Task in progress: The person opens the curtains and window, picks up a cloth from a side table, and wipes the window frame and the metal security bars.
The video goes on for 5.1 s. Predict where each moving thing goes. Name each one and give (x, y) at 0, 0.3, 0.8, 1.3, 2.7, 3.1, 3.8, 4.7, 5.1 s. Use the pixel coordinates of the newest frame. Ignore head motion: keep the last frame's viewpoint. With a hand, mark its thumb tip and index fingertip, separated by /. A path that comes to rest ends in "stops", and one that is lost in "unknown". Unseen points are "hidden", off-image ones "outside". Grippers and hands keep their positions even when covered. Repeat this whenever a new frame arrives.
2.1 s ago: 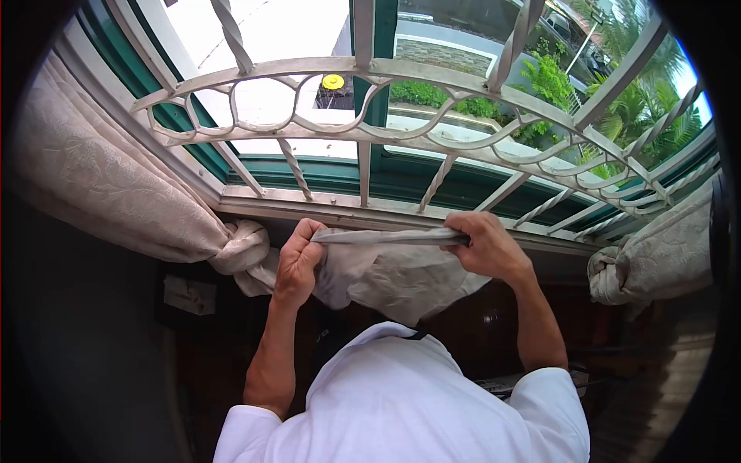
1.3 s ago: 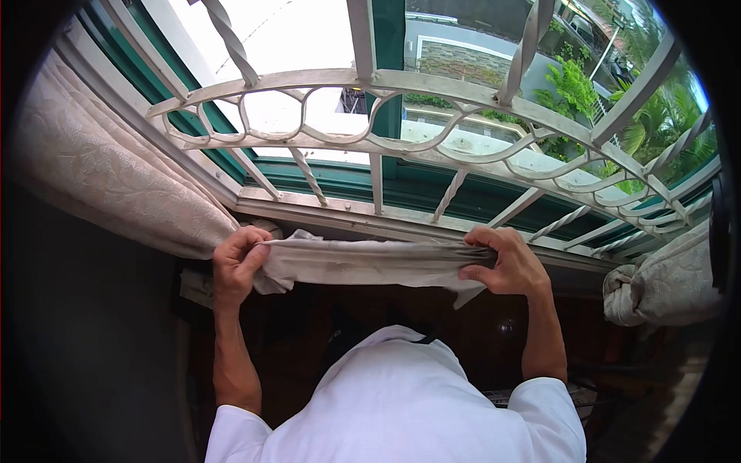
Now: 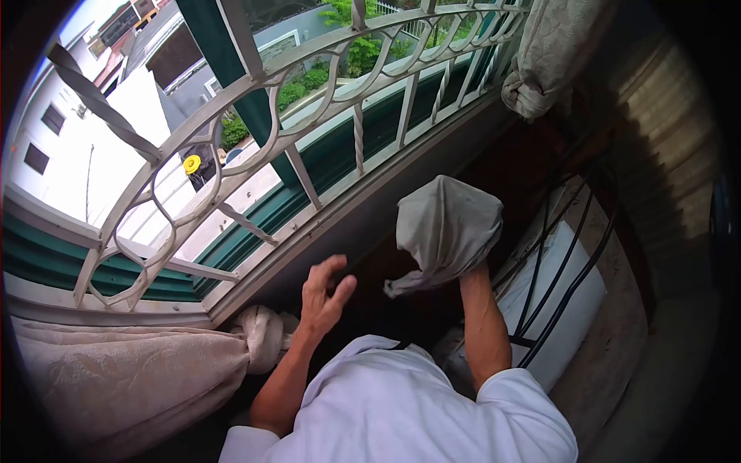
grey cleaning cloth: (447, 229) (419, 248) (418, 250) (381, 260) (389, 333) (373, 324) (383, 242) (328, 301) (320, 266)
left hand: (360, 279)/(349, 260) (356, 242)/(367, 249) (360, 253)/(381, 253) (304, 252)/(316, 249) (201, 316)/(199, 312) (356, 295)/(352, 229) (349, 237)/(348, 223) (315, 281)/(304, 274) (314, 262)/(284, 257)
right hand: (425, 222)/(432, 192) (438, 225)/(429, 203) (416, 244)/(411, 211) (457, 221)/(434, 230) (568, 260)/(578, 265) (401, 256)/(397, 256) (456, 212)/(427, 195) (340, 294)/(326, 280) (311, 251)/(297, 250)

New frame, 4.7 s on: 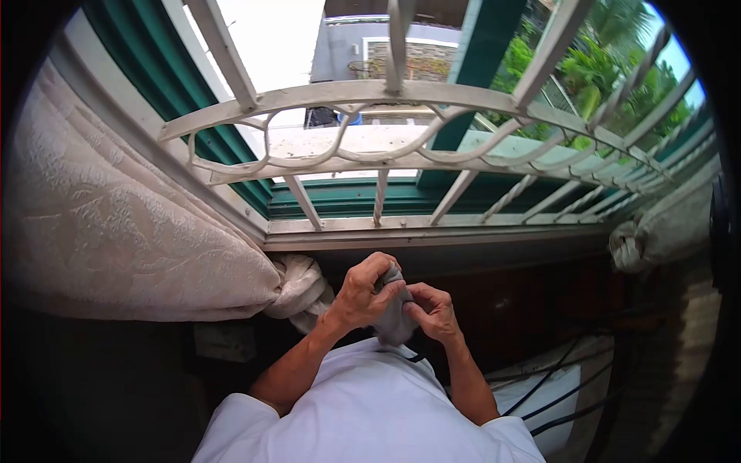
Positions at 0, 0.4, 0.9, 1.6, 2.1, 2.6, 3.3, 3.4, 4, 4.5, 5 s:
grey cleaning cloth: (394, 308) (412, 276) (358, 283) (290, 236) (318, 252) (301, 272) (287, 249) (274, 216) (271, 232) (279, 221) (281, 236)
left hand: (400, 285)/(395, 273) (410, 270)/(389, 247) (343, 279)/(329, 265) (293, 236)/(285, 223) (305, 248)/(301, 231) (285, 270)/(288, 234) (249, 279)/(245, 255) (250, 275)/(247, 251) (249, 271)/(250, 251) (235, 268)/(236, 251) (242, 276)/(243, 261)
right hand: (404, 308)/(401, 288) (414, 259)/(399, 247) (368, 292)/(344, 265) (378, 273)/(365, 253) (342, 275)/(336, 254) (302, 260)/(300, 231) (277, 217)/(274, 201) (276, 214)/(275, 200) (277, 223)/(271, 201) (287, 243)/(277, 221) (280, 212)/(278, 206)

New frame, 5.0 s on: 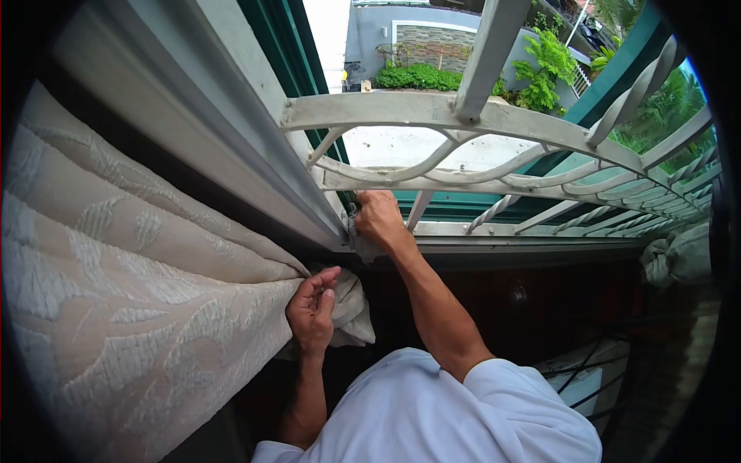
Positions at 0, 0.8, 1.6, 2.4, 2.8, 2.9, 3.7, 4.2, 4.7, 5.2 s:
grey cleaning cloth: (362, 237) (377, 286) (380, 255) (393, 245) (392, 241) (414, 254) (463, 249) (447, 225) (388, 235) (382, 232)
left hand: (330, 288)/(332, 270) (359, 269)/(361, 261) (374, 245)/(361, 233) (385, 237)/(380, 220) (382, 242)/(378, 225) (395, 252)/(391, 237) (443, 248)/(439, 225) (451, 245)/(446, 224) (374, 237)/(366, 217) (381, 242)/(376, 221)
right hand: (363, 211)/(359, 204) (399, 267)/(391, 265) (409, 271)/(405, 261) (465, 298)/(461, 295) (473, 286)/(469, 282) (475, 283)/(472, 278) (493, 266)/(492, 233) stops

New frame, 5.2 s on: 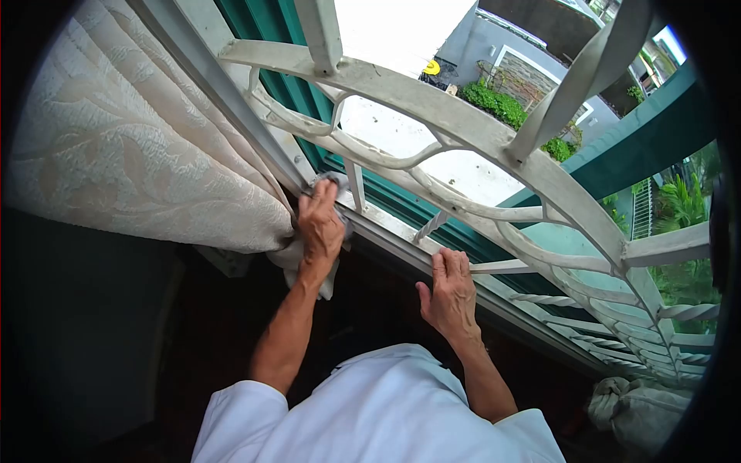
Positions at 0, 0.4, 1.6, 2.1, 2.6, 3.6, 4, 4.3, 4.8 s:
grey cleaning cloth: (336, 197) (384, 242) (425, 292) (437, 294) (455, 261) (447, 242) (448, 263) (412, 298) (392, 313)
left hand: (330, 205)/(336, 184) (368, 236)/(374, 213) (409, 271)/(415, 270) (422, 286)/(437, 270) (389, 247)/(405, 233) (383, 251)/(403, 235) (383, 250)/(405, 233) (398, 307)/(409, 279) (396, 278)/(402, 281)
right hand: (422, 285)/(437, 252) (423, 287)/(438, 253) (430, 301)/(453, 279) (441, 305)/(465, 282) (446, 273)/(465, 258) (422, 263)/(440, 244) (438, 282)/(452, 266) (409, 314)/(428, 294) (402, 333)/(412, 322)

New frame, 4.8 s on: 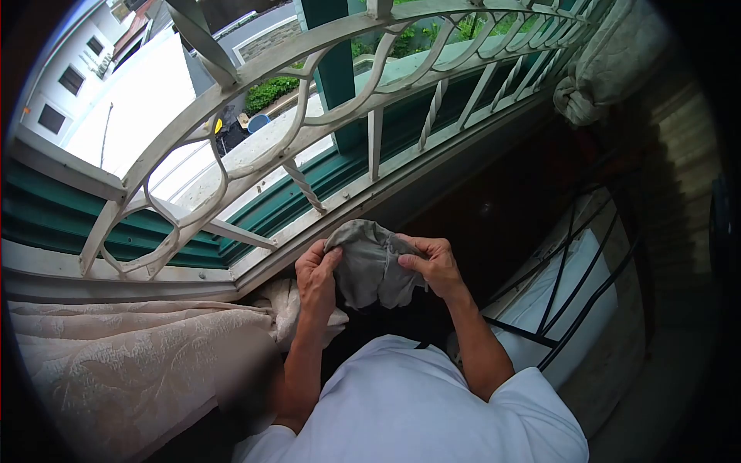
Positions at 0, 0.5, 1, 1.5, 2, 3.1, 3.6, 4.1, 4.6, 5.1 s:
grey cleaning cloth: (373, 264) (391, 271) (405, 251) (399, 155) (401, 154) (441, 129) (448, 125) (455, 132) (479, 112) (484, 110)
left hand: (339, 244)/(346, 241) (345, 239)/(331, 229) (390, 244)/(396, 241) (361, 207)/(367, 174) (367, 201)/(369, 172) (418, 172)/(419, 144) (418, 171)/(417, 143) (414, 176)/(416, 141) (453, 165)/(461, 137) (452, 146)/(456, 125)
right hand: (398, 263)/(393, 250) (409, 268)/(401, 267) (406, 260)/(403, 244) (397, 171)/(398, 157) (405, 171)/(404, 156) (442, 146)/(439, 134) (451, 144)/(448, 130) (458, 144)/(458, 132) (480, 127)/(476, 120) (485, 122)/(483, 114)

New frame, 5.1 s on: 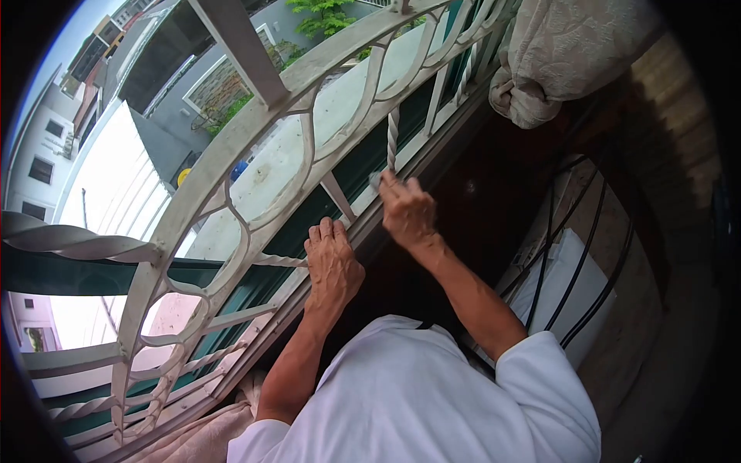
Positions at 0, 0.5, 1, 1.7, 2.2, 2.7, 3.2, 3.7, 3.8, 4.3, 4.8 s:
grey cleaning cloth: (377, 181) (383, 191) (398, 158) (404, 181) (450, 127) (434, 121) (489, 162) (479, 192) (479, 200) (479, 202) (485, 166)
left hand: (341, 252)/(340, 223) (342, 253)/(338, 224) (394, 224)/(387, 180) (380, 214)/(374, 175) (399, 220)/(401, 178) (425, 176)/(416, 146) (453, 174)/(440, 144) (453, 181)/(446, 177) (451, 183)/(440, 177) (460, 202)/(455, 198) (470, 146)/(455, 121)
right hand: (380, 199)/(377, 186) (398, 202)/(393, 191) (414, 160)/(409, 149) (413, 191)/(405, 178) (455, 141)/(450, 130) (445, 126)/(439, 117) (492, 142)/(483, 138) (511, 169)/(505, 164) (512, 171)/(505, 162) (512, 211)/(491, 189) (492, 148)/(480, 134)

